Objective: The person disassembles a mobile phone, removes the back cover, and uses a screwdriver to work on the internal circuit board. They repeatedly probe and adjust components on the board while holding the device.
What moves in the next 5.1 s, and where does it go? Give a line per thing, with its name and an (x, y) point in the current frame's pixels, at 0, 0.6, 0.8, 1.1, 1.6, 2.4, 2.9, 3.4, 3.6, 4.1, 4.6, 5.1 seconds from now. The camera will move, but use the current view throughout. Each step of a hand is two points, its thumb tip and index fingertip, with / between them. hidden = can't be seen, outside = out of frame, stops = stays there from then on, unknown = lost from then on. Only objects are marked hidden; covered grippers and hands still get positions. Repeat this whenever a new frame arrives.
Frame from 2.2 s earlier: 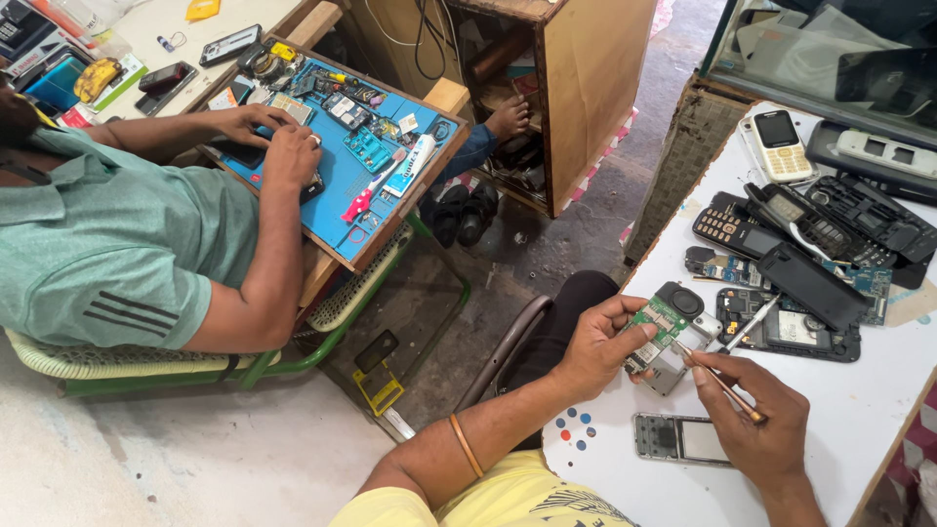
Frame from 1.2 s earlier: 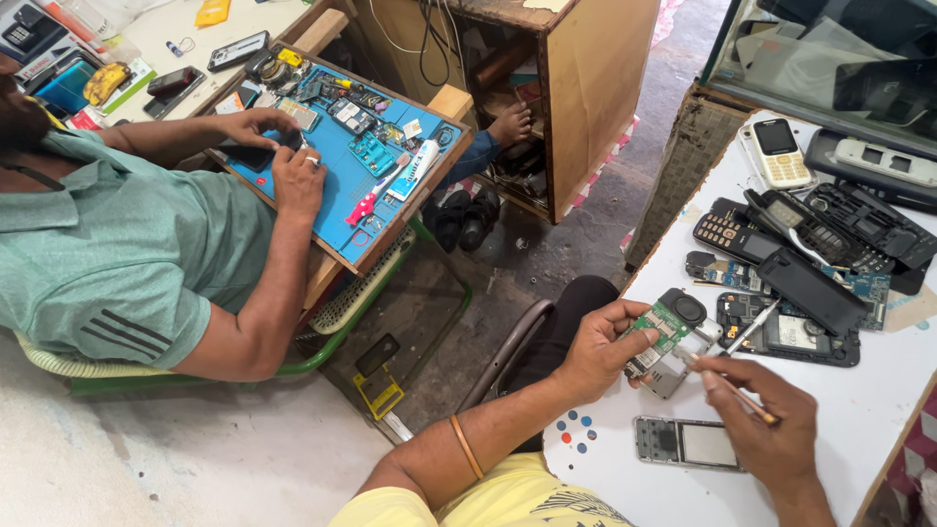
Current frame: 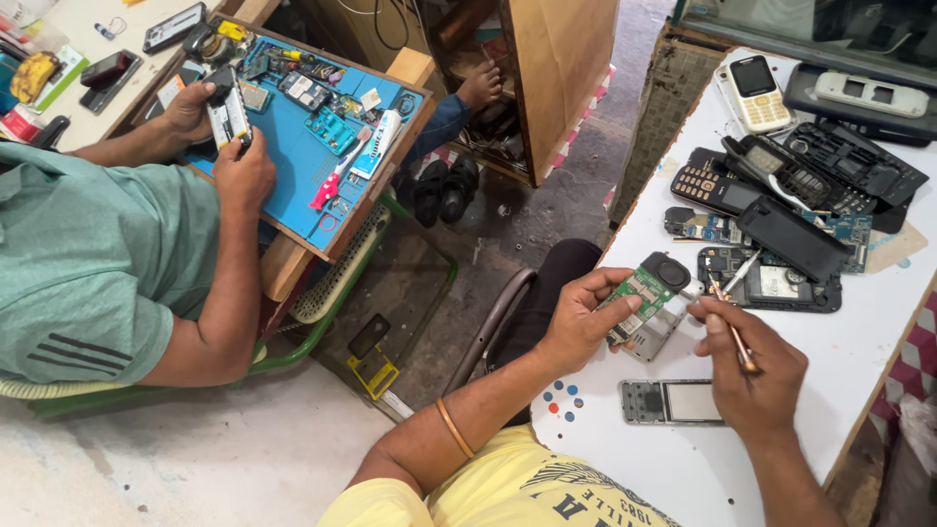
green phone circuit board with black speaker: (646, 296) (668, 320) (672, 320) (672, 326) stops
left hand: (634, 302)/(643, 283) (656, 329)/(669, 302) (653, 324)/(671, 301) (654, 327)/(673, 308) (656, 329)/(671, 314) stops

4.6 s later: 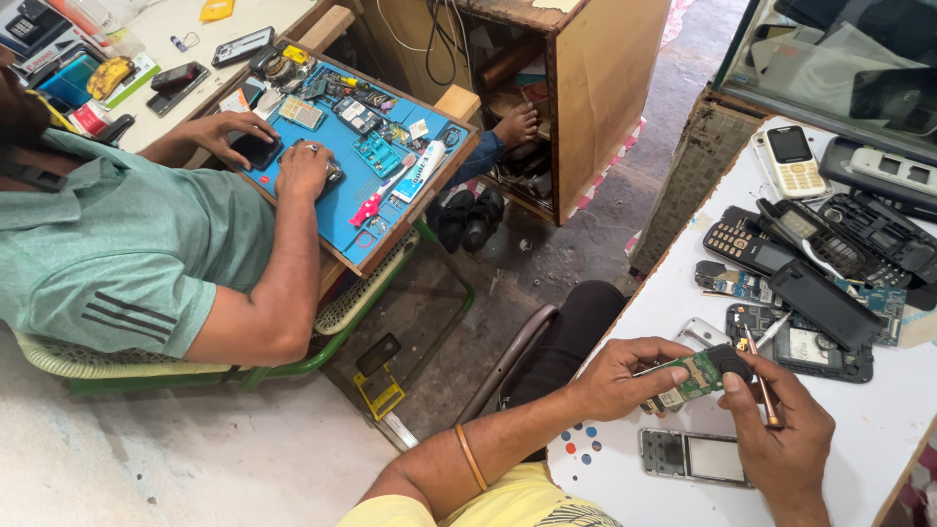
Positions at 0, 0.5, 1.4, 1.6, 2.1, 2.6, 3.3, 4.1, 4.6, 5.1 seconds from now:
green phone circuit board with black speaker: (694, 378) (694, 377) (695, 375) (695, 375) (696, 376) (702, 393) (706, 390) (667, 329) stops
thin copper-coloured screwdriver: (761, 376) (763, 375) (767, 372) (770, 371) (770, 371) (778, 364) (785, 366) (779, 377) (746, 394) (756, 375)
left hand: (680, 373)/(695, 361) (679, 373)/(694, 362) (679, 372)/(695, 360) (679, 372)/(694, 359) (678, 372)/(696, 360) (677, 380)/(705, 370) (678, 380)/(712, 372) (635, 320)/(673, 318) stops
right hand: (729, 379)/(740, 357) (730, 380)/(742, 357) (742, 381)/(743, 357) (742, 383)/(746, 362) (744, 385)/(748, 360) (762, 382)/(756, 360) (762, 377)/(760, 361) (736, 399)/(757, 352) (736, 391)/(712, 366) (749, 379)/(735, 357)

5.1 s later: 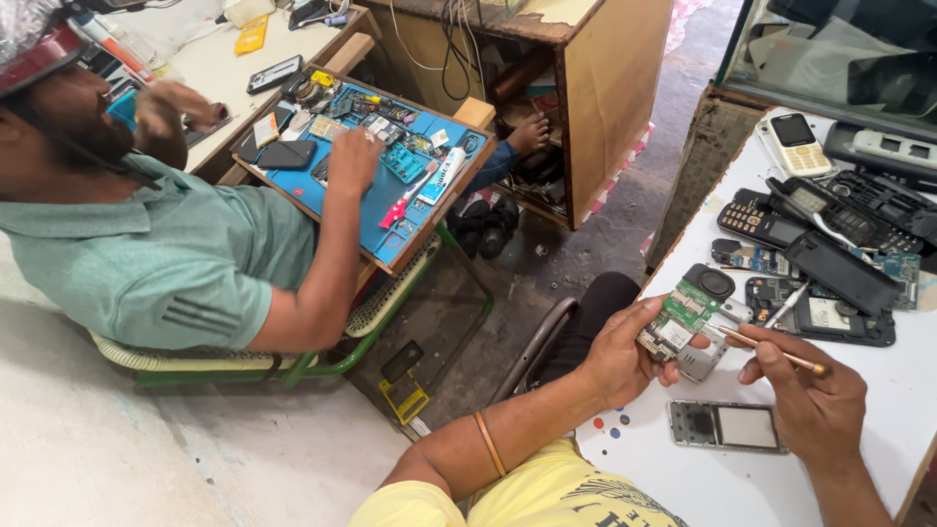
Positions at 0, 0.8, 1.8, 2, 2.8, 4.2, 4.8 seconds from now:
thin copper-coloured screwdriver: (770, 350) (778, 361) (752, 362) (766, 358) stops

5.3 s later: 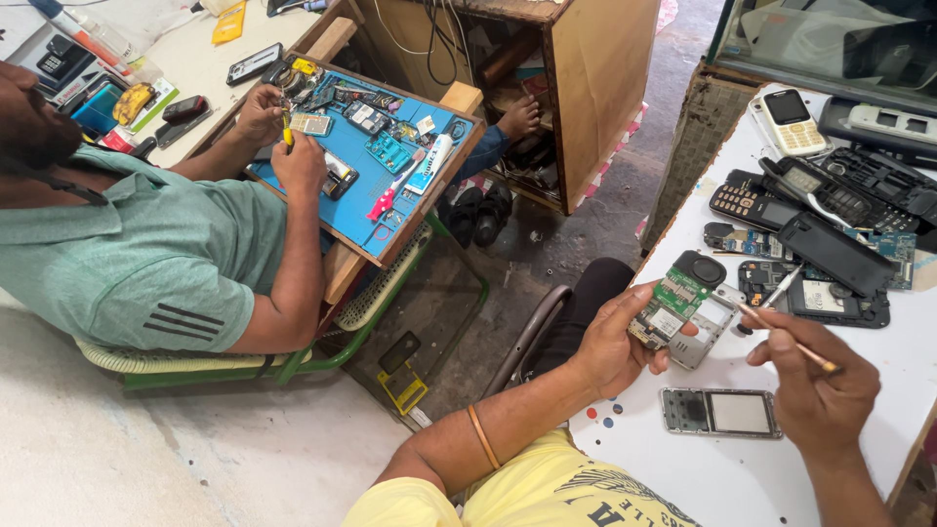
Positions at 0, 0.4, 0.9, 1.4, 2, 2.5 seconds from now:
thin copper-coloured screwdriver: (783, 337) (761, 337) (747, 340) (744, 348) stops
right hand: (777, 334)/(766, 319) (750, 339)/(747, 315) (733, 339)/(732, 315) (730, 346)/(726, 325) stops

